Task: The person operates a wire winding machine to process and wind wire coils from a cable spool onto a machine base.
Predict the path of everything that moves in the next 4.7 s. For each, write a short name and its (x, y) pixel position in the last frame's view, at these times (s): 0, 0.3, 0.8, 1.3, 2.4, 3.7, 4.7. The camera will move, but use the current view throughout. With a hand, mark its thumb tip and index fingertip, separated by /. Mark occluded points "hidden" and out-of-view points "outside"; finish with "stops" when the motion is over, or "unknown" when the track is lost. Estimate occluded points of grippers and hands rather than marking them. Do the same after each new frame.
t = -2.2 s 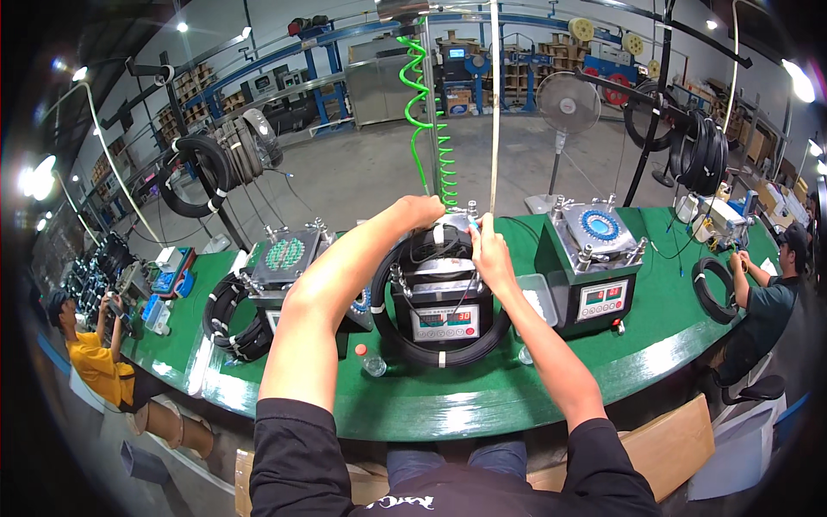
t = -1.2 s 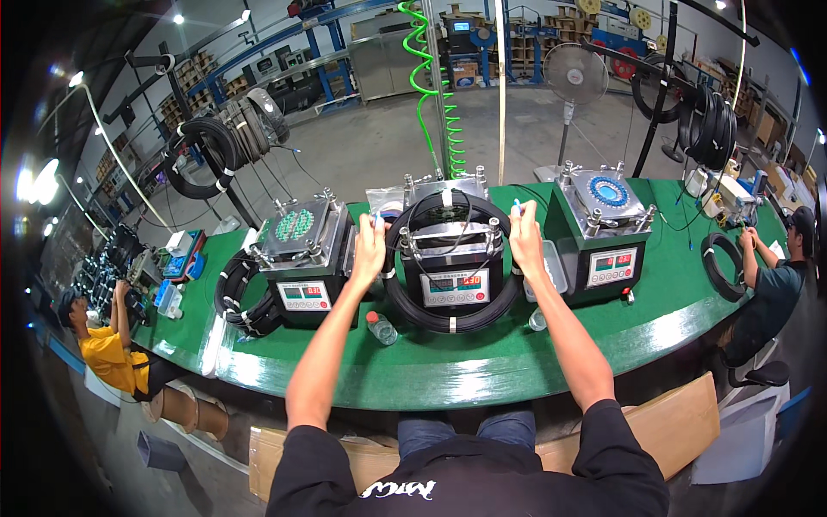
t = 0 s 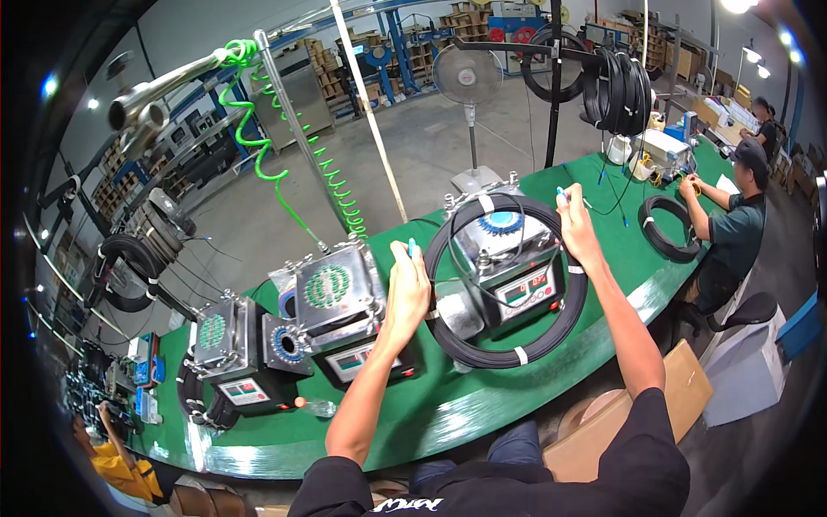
black cable coil with white ties and blue connectors: (505, 280) (525, 265) (517, 269) stops
left hand: (416, 250)/(412, 258) (444, 249)/(439, 258) (438, 253)/(434, 258) (440, 250)/(435, 257) (446, 200)/(441, 208) (473, 207)/(469, 205) (478, 206)/(477, 200)
right hand: (562, 195)/(566, 198) (562, 190)/(566, 194) (555, 202)/(557, 204) (560, 199)/(561, 201) (499, 199)/(491, 195) (523, 197)/(515, 192) (515, 184)/(511, 179)

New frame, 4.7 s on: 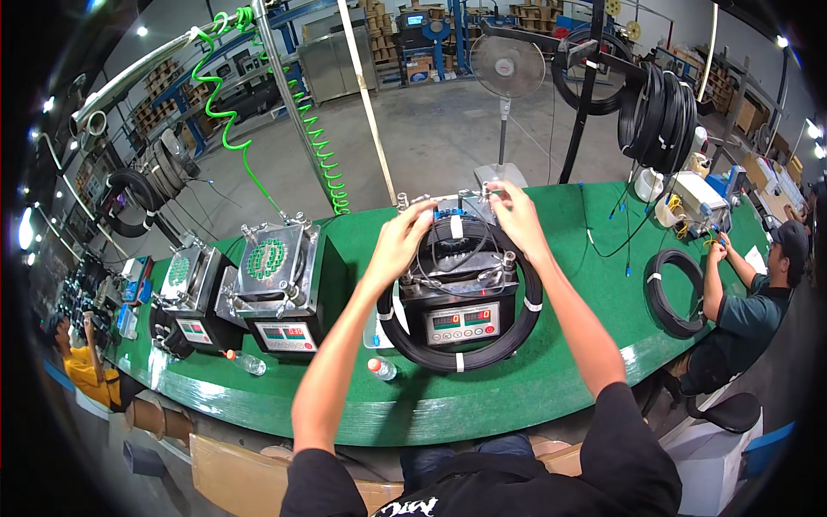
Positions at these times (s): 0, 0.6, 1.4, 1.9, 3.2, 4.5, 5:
black cable coil with white ties and blue connectors: (459, 295) (476, 296) (457, 296) stops
left hand: (427, 214)/(433, 207) (426, 267)/(411, 241) (403, 331)/(375, 315) (405, 333)/(379, 318) (386, 188)/(388, 188) (389, 190)/(389, 187) (421, 284)/(404, 264)
right hand: (490, 197)/(489, 189) (498, 182)/(497, 191) (486, 167)/(499, 181) (493, 178)/(488, 165) (538, 285)/(528, 288) (527, 318)/(532, 304) (525, 317)/(531, 302)

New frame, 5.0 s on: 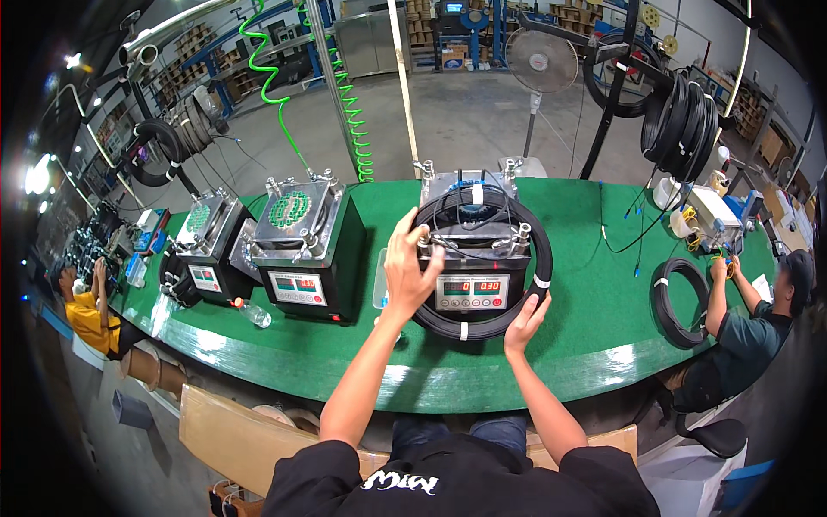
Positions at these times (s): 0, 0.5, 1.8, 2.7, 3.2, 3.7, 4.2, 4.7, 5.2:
left hand: (440, 246)/(427, 225) (412, 245)/(403, 240) (414, 261)/(391, 245) (431, 303)/(395, 278) (435, 308)/(399, 288) (434, 308)/(399, 289) (434, 308)/(399, 290) (419, 278)/(392, 260) (412, 254)/(399, 252)
right hand: (534, 297)/(541, 285) (539, 294)/(542, 285) (520, 248)/(525, 227) (540, 256)/(547, 248) (536, 253)/(542, 242) (514, 282)/(546, 251) (494, 302)/(520, 261) (505, 289)/(536, 258) (535, 250)/(546, 253)

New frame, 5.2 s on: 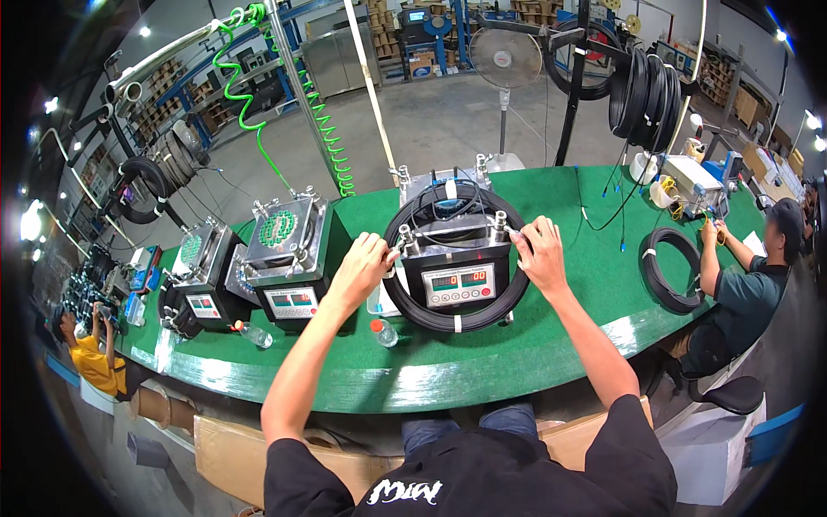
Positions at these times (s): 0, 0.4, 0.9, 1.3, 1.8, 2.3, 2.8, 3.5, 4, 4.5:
left hand: (395, 257)/(383, 256) (385, 179)/(381, 202) (404, 164)/(403, 181) (392, 167)/(396, 184) (399, 175)/(399, 187) (378, 227)/(395, 249) (374, 230)/(391, 260) (424, 305)/(394, 288) (385, 258)/(389, 256) (417, 197)/(402, 209)
right hand: (513, 236)/(525, 237) (501, 170)/(503, 174) (487, 153)/(484, 155) (493, 146)/(489, 152) (500, 161)/(496, 164) (525, 206)/(507, 226) (530, 209)/(521, 241) (496, 298)/(512, 280) (515, 256)/(516, 243) (485, 194)/(485, 187)

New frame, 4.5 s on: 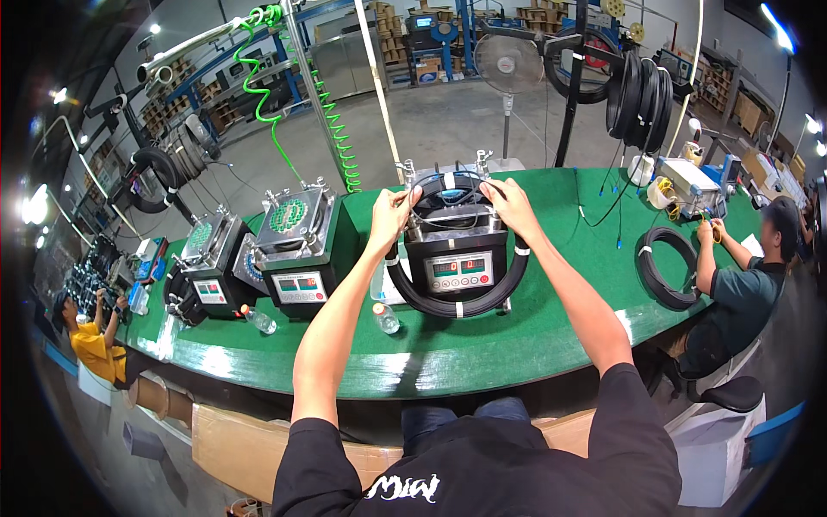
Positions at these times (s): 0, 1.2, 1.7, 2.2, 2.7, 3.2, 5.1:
black cable coil with white ties and blue connectors: (456, 248) (439, 248) stops
square metal fixture plate with green sockets: (200, 237) (200, 237) (200, 237) (211, 238) (192, 231) (190, 216) (181, 214)
left hand: (421, 189)/(407, 201) (256, 252)/(271, 233) (199, 247)/(208, 235) (201, 252)/(207, 237) (193, 251)/(201, 232) (194, 232)/(193, 237) (191, 241)/(187, 229)
right hand: (484, 187)/(485, 182) (343, 183)/(340, 178) (242, 234)/(245, 228) (232, 229)/(247, 228) (212, 212)/(212, 219) (203, 211)/(210, 205) (229, 190)/(239, 196)

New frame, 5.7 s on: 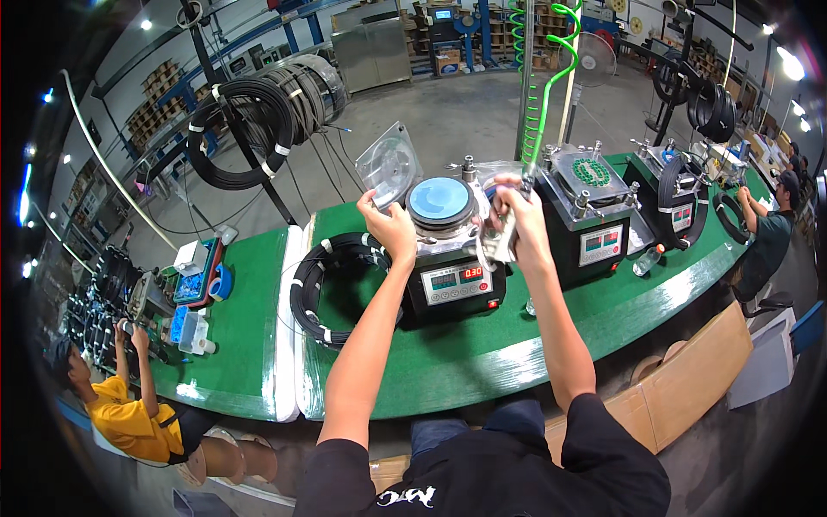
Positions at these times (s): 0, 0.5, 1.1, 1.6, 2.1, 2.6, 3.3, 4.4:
metal spray gun on green coiled hose: (503, 226) (466, 198) (450, 191) (471, 184) (518, 184) (502, 173) (508, 167) (528, 179)
round blue polishing film: (439, 198) (439, 198) (439, 198) (439, 198) (446, 196) (431, 155) (426, 162) (442, 196)
left hand: (391, 205)/(373, 191) (387, 208)/(370, 194) (387, 211)/(369, 194) (390, 210)/(372, 195) (447, 216)/(437, 201) (424, 188)/(436, 166) (420, 184)/(423, 158) (447, 218)/(445, 200)
right hand: (500, 192)/(495, 183) (470, 165)/(468, 158) (463, 165)/(464, 159) (484, 156)/(484, 148) (518, 159)/(516, 153) (502, 153)/(501, 148) (509, 141)/(508, 135) (525, 142)/(524, 152)

